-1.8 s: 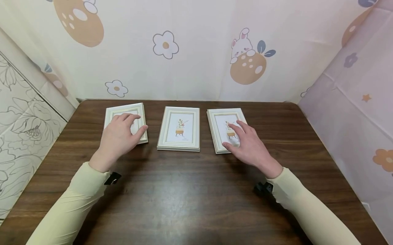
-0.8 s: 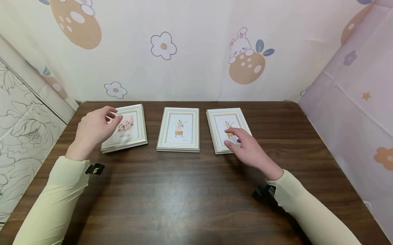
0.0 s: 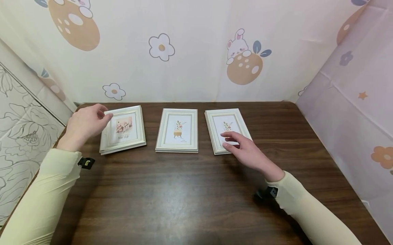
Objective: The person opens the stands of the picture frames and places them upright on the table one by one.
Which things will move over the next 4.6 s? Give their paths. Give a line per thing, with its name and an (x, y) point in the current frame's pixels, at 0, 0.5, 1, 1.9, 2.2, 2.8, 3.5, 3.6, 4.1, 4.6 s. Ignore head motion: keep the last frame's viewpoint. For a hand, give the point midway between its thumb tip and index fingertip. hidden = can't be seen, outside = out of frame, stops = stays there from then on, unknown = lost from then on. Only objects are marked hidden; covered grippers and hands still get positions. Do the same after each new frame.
left hand: (113, 112) (107, 113) (103, 112) (108, 113) (109, 113) (110, 116) (110, 113) (110, 113) (107, 110) (103, 105)
right hand: (228, 140) (227, 142) (224, 146) (222, 149) (222, 151) (219, 169) (220, 170) (220, 170) (223, 166) (227, 161)

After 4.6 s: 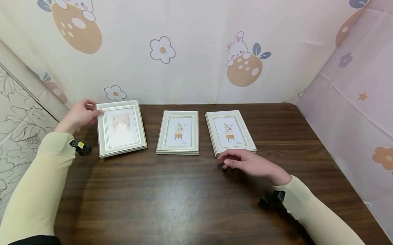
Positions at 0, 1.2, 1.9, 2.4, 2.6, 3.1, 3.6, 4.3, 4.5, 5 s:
white picture frame with pink flower photo: (121, 128) (120, 126) (119, 124) (122, 122) (124, 123) (134, 124) (144, 129) (154, 138) (154, 139) (154, 142)
left hand: (104, 107) (98, 104) (95, 102) (95, 99) (96, 98) (105, 97) (118, 101) (133, 103) (136, 103) (140, 103)
right hand: (228, 162) (238, 151) (240, 146) (241, 143) (240, 144) (238, 146) (232, 148) (223, 150) (221, 151) (213, 153)

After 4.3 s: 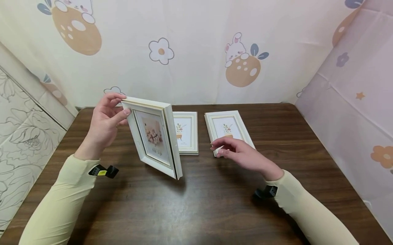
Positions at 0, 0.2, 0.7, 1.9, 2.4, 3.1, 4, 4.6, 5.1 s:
white picture frame with pink flower photo: (153, 137) (154, 139) (153, 142) (154, 149) (156, 148) (156, 147) (151, 150) stops
left hand: (132, 103) (135, 103) (139, 103) (147, 105) (148, 104) (147, 104) (145, 106) (147, 108) (148, 108)
right hand: (222, 149) (219, 150) (212, 152) (184, 152) (179, 153) (179, 153) (186, 149) (190, 145) (187, 147)

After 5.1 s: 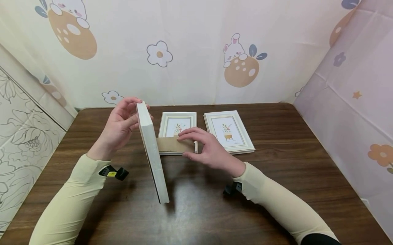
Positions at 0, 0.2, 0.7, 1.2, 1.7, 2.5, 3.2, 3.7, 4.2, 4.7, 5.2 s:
white picture frame with pink flower photo: (152, 152) (152, 152) (154, 151) (153, 149) (147, 144) (138, 135) (125, 120) (118, 116) (116, 115) (115, 116) (116, 119)
left hand: (147, 109) (147, 110) (148, 109) (145, 109) (135, 106) (116, 102) (96, 95) (89, 95) (89, 97) (90, 100) (89, 103)
right hand: (186, 148) (185, 150) (185, 150) (188, 149) (194, 148) (212, 147) (223, 144) (227, 141) (230, 137) (232, 137) (235, 137)

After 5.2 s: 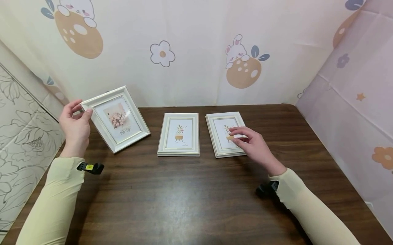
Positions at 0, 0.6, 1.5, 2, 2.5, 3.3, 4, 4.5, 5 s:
left hand: (91, 104) (89, 103) (112, 101) (146, 111) (155, 114) (162, 112) (169, 111) (172, 112) (173, 111)
right hand: (237, 138) (241, 135) (249, 128) (253, 127) (253, 130) (245, 137) (240, 145) (238, 148) (237, 148)

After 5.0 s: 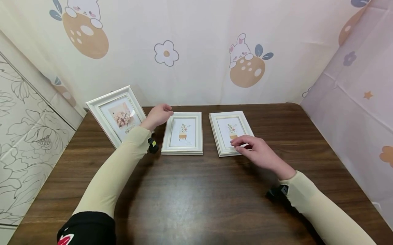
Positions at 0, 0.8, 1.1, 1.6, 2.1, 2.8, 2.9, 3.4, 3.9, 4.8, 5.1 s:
left hand: (177, 111) (175, 115) (175, 115) (175, 115) (174, 114) (175, 111) (176, 110) (175, 105) (174, 103) stops
right hand: (241, 147) (239, 151) (237, 153) (238, 153) (239, 152) (242, 151) (242, 151) (247, 145) (252, 140) (257, 137) (256, 138)

